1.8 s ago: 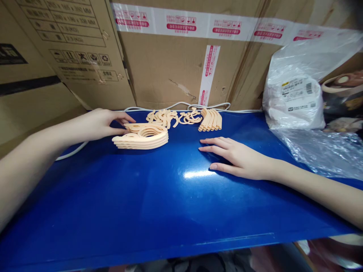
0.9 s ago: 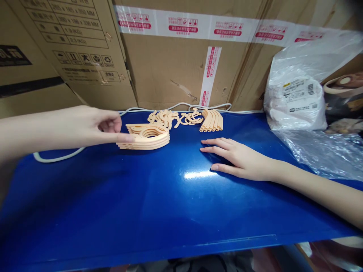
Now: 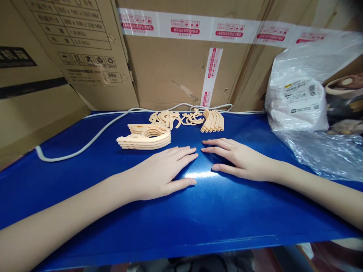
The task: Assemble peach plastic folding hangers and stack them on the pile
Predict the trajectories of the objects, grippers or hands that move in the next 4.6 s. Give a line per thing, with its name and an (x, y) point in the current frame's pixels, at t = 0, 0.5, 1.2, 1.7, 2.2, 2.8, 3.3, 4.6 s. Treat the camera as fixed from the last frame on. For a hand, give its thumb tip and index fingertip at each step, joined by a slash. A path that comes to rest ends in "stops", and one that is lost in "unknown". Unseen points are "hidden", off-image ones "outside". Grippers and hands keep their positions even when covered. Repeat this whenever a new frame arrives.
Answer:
peach plastic hanger arm: hidden hidden hidden (224, 119) (208, 136) (196, 164) (204, 167) (203, 168)
peach plastic hanger arm: hidden hidden hidden (220, 119) (208, 132) (196, 159) (204, 162) (202, 163)
left hand: (198, 183)/(198, 155) (199, 182)/(200, 156) (198, 180)/(199, 156) (198, 181)/(199, 156) (196, 168)/(197, 146) (189, 165)/(185, 163) (187, 165)/(184, 165) (186, 165)/(185, 165)
right hand: (213, 169)/(200, 151) (220, 121)/(219, 115) (215, 117)/(221, 112) (218, 115)/(221, 116) (216, 139)/(212, 132) (206, 167)/(205, 163) (213, 118)/(217, 112) (216, 112)/(217, 107)

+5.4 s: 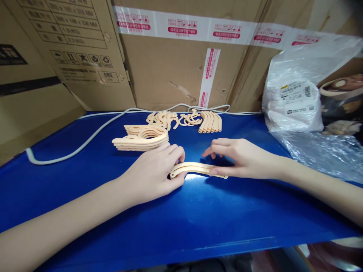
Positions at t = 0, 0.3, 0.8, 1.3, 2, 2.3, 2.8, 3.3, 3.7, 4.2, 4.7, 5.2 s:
peach plastic hanger hook: hidden hidden hidden hidden hidden (189, 118) (191, 108) (200, 137) (209, 149) (207, 155) stops
right hand: (210, 172)/(204, 159) (211, 179)/(210, 170) (209, 166)/(212, 162) (190, 116)/(194, 115) (186, 122)/(192, 122) (187, 119)/(189, 119) (188, 111)/(189, 113) (203, 149)/(205, 148) (213, 162)/(217, 161) (216, 167)/(217, 165) (216, 170)/(218, 166) (197, 121)/(198, 120)

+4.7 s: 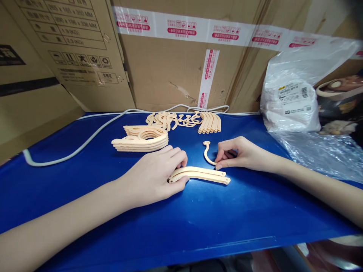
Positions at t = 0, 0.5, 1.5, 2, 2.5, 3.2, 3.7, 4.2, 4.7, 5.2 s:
peach plastic hanger centre piece: hidden hidden hidden hidden hidden (164, 112) (188, 120) (190, 151) (191, 151) (192, 152)
left hand: (186, 176)/(182, 173) (185, 175)/(180, 172) (180, 175)/(175, 173) (184, 158)/(177, 151) (164, 116)/(155, 115) (165, 112)/(161, 112) (196, 107)/(189, 107) (201, 145)/(195, 145) (206, 150)/(195, 150) (198, 142)/(190, 143)
right hand: (216, 170)/(219, 166) (197, 122)/(198, 121) (180, 117)/(187, 117) (220, 140)/(219, 139) (223, 144)/(216, 143) stops

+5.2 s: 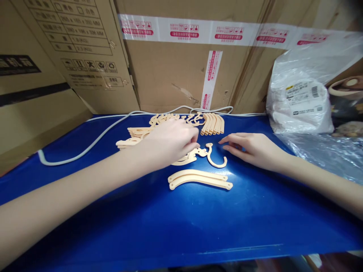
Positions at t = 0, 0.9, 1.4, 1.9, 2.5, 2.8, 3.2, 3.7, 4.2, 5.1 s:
peach plastic hanger arm: (201, 180) (201, 180) (201, 180) (201, 180) (201, 180) (202, 179) (203, 176) (204, 176) (210, 185) (208, 193)
peach plastic hanger hook: (209, 160) (209, 160) (209, 160) (209, 159) (210, 159) (213, 160) (213, 159) (217, 161) (207, 166) (217, 142)
left hand: (197, 145)/(189, 146) (179, 164)/(182, 162) (174, 162)/(181, 159) (174, 161)/(182, 158) (184, 181)/(175, 176) (181, 181)/(177, 180) (183, 175)/(182, 175) (186, 178)/(185, 177) (187, 179)/(186, 180) (185, 184)/(187, 180)
right hand: (225, 148)/(219, 146) (206, 166)/(196, 156) (206, 165)/(195, 154) (210, 153)/(203, 148) (216, 148)/(209, 147) (217, 148)/(211, 149) (218, 150)/(216, 149) (218, 149)/(220, 150) (211, 159)/(214, 157) (206, 161)/(219, 160)

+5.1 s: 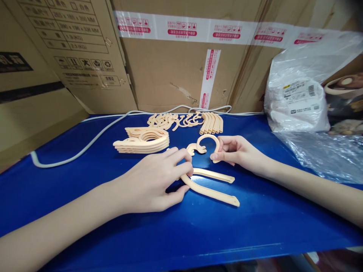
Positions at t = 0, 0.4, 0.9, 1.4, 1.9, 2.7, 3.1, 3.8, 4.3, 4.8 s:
peach plastic hanger arm: (209, 193) (208, 190) (175, 175) (175, 156) (178, 155) (178, 160) (176, 167) (183, 162) (184, 162) (189, 164)
peach plastic hanger hook: (217, 141) (219, 139) (223, 137) (220, 138) (220, 140) (218, 140) (216, 147) (219, 145) (214, 140) (214, 141)
left hand: (186, 184)/(188, 181) (189, 179)/(190, 181) (187, 153)/(195, 154) (189, 149)/(185, 157) (191, 154)/(184, 164) (189, 158)/(179, 170) (188, 166)/(173, 178) (191, 165)/(192, 161) (189, 165)/(188, 168) (193, 168)/(198, 163)
right hand: (208, 160)/(220, 159) (208, 155)/(214, 160) (210, 152)/(214, 159) (211, 147)/(210, 157) (213, 150)/(215, 159) (212, 149)/(211, 159) (210, 159)/(210, 159) (211, 157)/(208, 156) (213, 151)/(206, 128) (213, 151)/(206, 131)

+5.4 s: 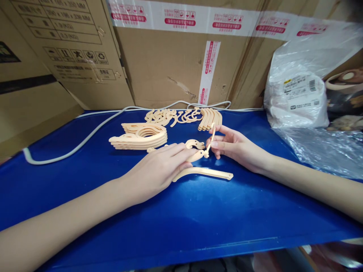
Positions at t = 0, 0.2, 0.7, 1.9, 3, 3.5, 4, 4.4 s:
peach plastic hanger arm: (188, 159) (189, 160) (189, 161) (192, 161) (191, 162) (191, 161) (185, 161) (179, 164)
peach plastic hanger hook: (213, 136) (212, 136) (210, 137) (215, 137) (212, 138) (211, 138) (213, 138) (201, 135)
left hand: (190, 163)/(197, 156) (192, 164)/(198, 156) (192, 165)/(197, 156) (191, 165)/(196, 157) (185, 164)/(193, 160) (183, 164)/(192, 160) (188, 163)/(194, 159) (197, 152)/(194, 159)
right hand: (209, 146)/(208, 133) (209, 146)/(207, 134) (209, 144)/(200, 132) (210, 145)/(200, 131) (207, 145)/(195, 132) (204, 145)/(195, 135) (201, 158)/(193, 143) (205, 170)/(200, 169)

